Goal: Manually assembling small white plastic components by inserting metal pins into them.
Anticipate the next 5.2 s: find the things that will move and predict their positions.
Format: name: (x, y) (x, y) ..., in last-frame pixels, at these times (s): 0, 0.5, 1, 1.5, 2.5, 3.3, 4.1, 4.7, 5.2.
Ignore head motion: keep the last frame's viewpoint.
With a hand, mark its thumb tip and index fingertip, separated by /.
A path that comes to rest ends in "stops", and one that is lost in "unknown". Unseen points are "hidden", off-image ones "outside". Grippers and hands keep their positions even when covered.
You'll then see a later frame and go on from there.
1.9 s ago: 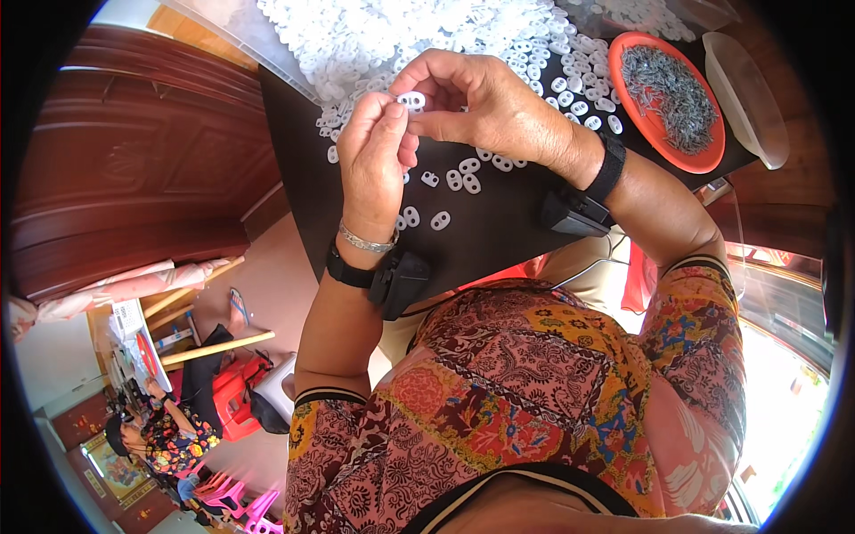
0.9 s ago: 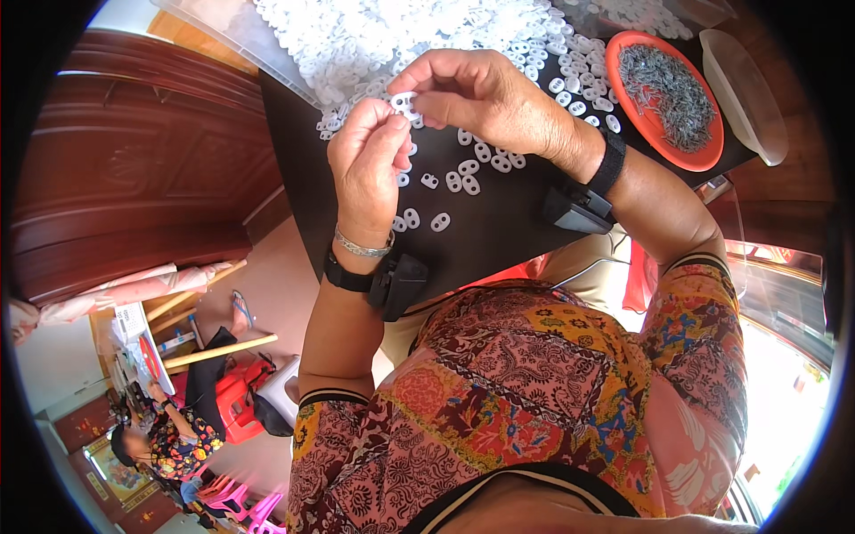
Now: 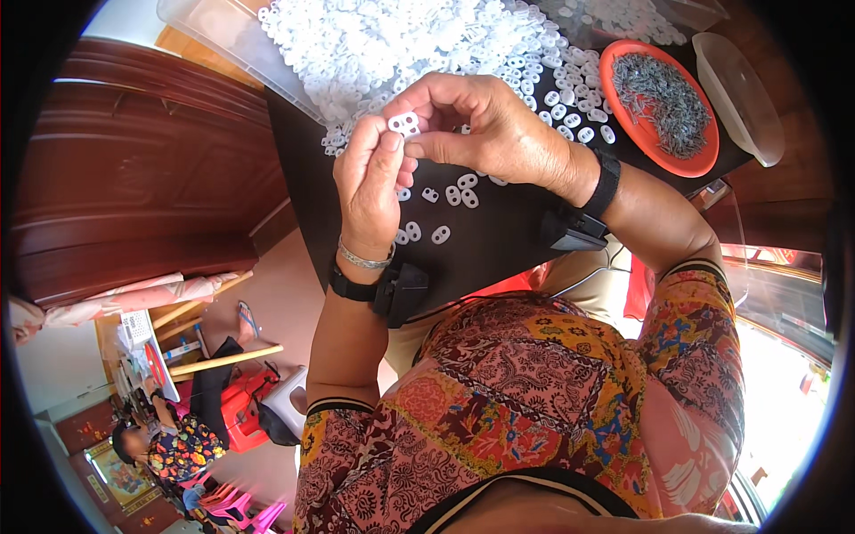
white plastic two-hole cord lock: (403, 124) (409, 127) (410, 132) (414, 137) (412, 127) (444, 58) hidden hidden hidden
small white plastic insert: (430, 195) (430, 195) (430, 195) (430, 195) (430, 195) (430, 195) (430, 195) (430, 195) (434, 176)
left hand: (391, 129)/(407, 142) (391, 125)/(408, 145) (388, 125)/(404, 150) (393, 132)/(411, 158) (396, 127)/(410, 146) (387, 118)/(401, 131) (387, 107)/(399, 118) (356, 98)/(368, 105) (364, 91)/(373, 102)
right hand: (415, 154)/(387, 124) (415, 152)/(399, 118) (412, 160)/(399, 126) (416, 160)/(402, 135) (414, 153)/(402, 125) (443, 87)/(436, 55) (529, 115)/(523, 105) (477, 143)/(477, 137) (446, 169)/(448, 154)

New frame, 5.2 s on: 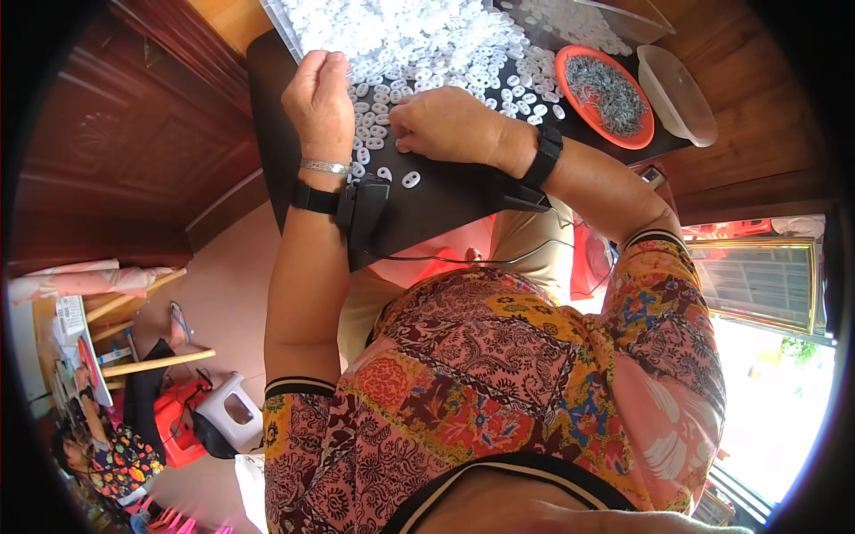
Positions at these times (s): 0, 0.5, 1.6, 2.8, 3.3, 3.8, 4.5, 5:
small white plastic insert: (397, 142) (395, 59) (359, 78) (364, 77) (369, 78) (381, 62) (386, 72) (387, 74)
left hand: (340, 55)/(345, 69) (380, 74)/(387, 81) (341, 84)/(353, 98) (340, 83)/(355, 93) (344, 84)/(358, 99) (360, 71)/(372, 90) (379, 71)/(387, 83) (379, 72)/(387, 83)
right hand: (403, 146)/(407, 132) (399, 63)/(399, 59) (429, 78)/(428, 75) (394, 88)/(392, 80) (373, 100)/(365, 75) (399, 71)/(393, 56) (569, 87)/(574, 79) (586, 80)/(590, 82)

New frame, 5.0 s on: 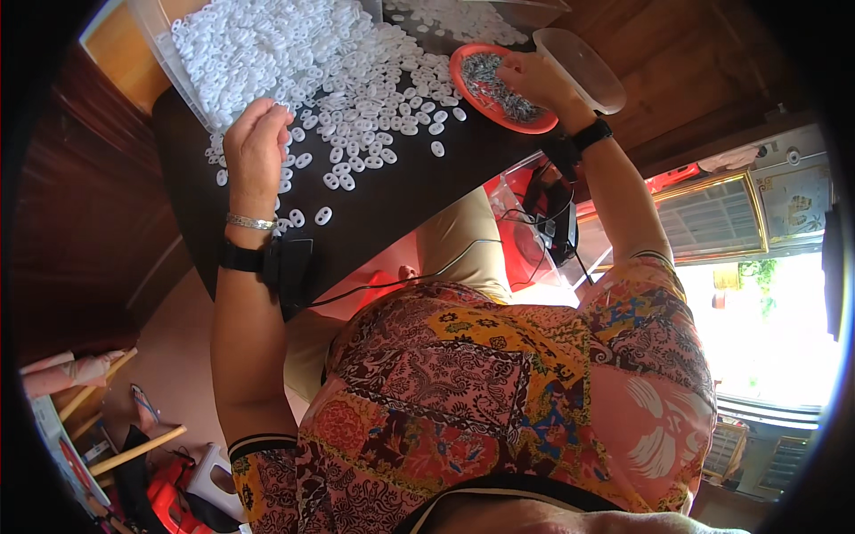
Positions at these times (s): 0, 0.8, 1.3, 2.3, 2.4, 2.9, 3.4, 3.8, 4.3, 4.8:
small white plastic insert: (286, 108) (271, 107) (281, 123) (289, 129) (292, 129) (290, 131) (248, 122) stops
small metal pin: hidden hidden (287, 109) (289, 119) (291, 121) (285, 126) hidden hidden hidden hidden
left hand: (282, 106)/(292, 116) (270, 108)/(288, 121) (276, 122)/(287, 144) (285, 128)/(292, 153) (288, 130)/(293, 154) (284, 128)/(290, 150) (245, 122)/(259, 142) stops
right hand: (501, 75)/(505, 76) (318, 41)/(320, 42) (297, 101)/(293, 99) (296, 116)/(300, 117) (298, 118)/(302, 116) (294, 126)/(301, 124) (300, 69)/(276, 84) (295, 77)/(274, 89) (293, 79)/(284, 95) (295, 82)/(270, 94)

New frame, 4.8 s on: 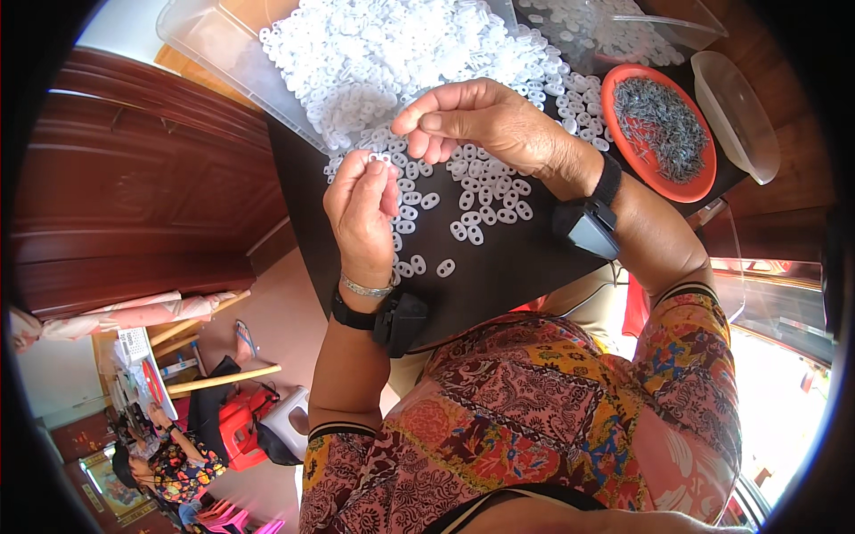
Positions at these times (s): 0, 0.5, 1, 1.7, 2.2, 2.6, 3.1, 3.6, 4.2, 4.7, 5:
small white plastic insert: (378, 158) (379, 157) (373, 154) (361, 148) (368, 151) (390, 153) (384, 154) (389, 154) (402, 157) stops
white oval plastic shell: hidden hidden hidden (439, 155) (422, 122) (412, 131) (404, 157) (408, 140) (407, 137) (408, 136) (403, 148)
left hand: (375, 161)/(392, 173) (374, 161)/(392, 172) (369, 158)/(387, 170) (360, 150)/(376, 159) (364, 154)/(382, 166) (385, 156)/(401, 170) (373, 158)/(394, 168) (379, 156)/(398, 170) (395, 158)/(410, 175) stops
right hand: (424, 124)/(400, 132) (423, 131)/(406, 136) (435, 117)/(418, 123) (446, 149)/(443, 145) (429, 119)/(417, 114) (422, 124)/(409, 119) (411, 157)/(394, 150) (414, 140)/(407, 135) (415, 133)/(407, 127) (416, 134)/(407, 129) (415, 145)/(406, 139)

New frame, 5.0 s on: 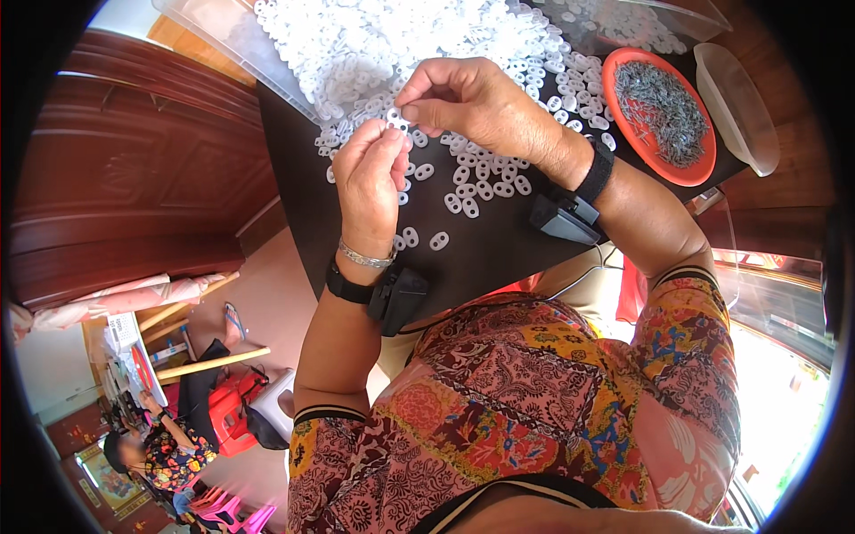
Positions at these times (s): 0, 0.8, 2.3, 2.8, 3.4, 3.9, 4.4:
left hand: (393, 129)/(406, 150) (389, 129)/(401, 135) (377, 126)/(399, 133) (386, 131)/(399, 133) (393, 135)/(396, 150) (387, 133)/(395, 143) (380, 136)/(387, 144)
right hand: (410, 115)/(400, 108) (405, 144)/(394, 115) (406, 147)/(385, 113) (406, 139)/(394, 109) (408, 118)/(393, 109) (406, 116)/(393, 108) (402, 144)/(386, 122)

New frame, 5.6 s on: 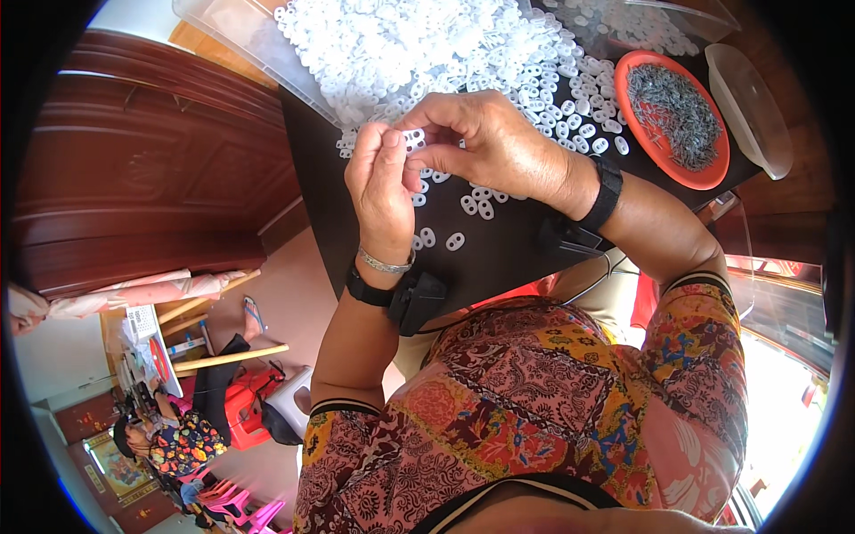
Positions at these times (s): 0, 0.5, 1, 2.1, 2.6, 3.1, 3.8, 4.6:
left hand: (388, 130)/(408, 143) (391, 131)/(412, 145) (392, 133)/(412, 151) (398, 117)/(412, 136) (402, 106)/(410, 117) (400, 105)/(403, 115) (399, 100)/(404, 109) (411, 107)/(420, 116)
right hand: (420, 162)/(406, 132) (420, 162)/(412, 136) (421, 161)/(410, 139) (456, 79)/(446, 65) outside (475, 97)/(471, 92) (457, 103)/(459, 93) (492, 81)/(483, 70)

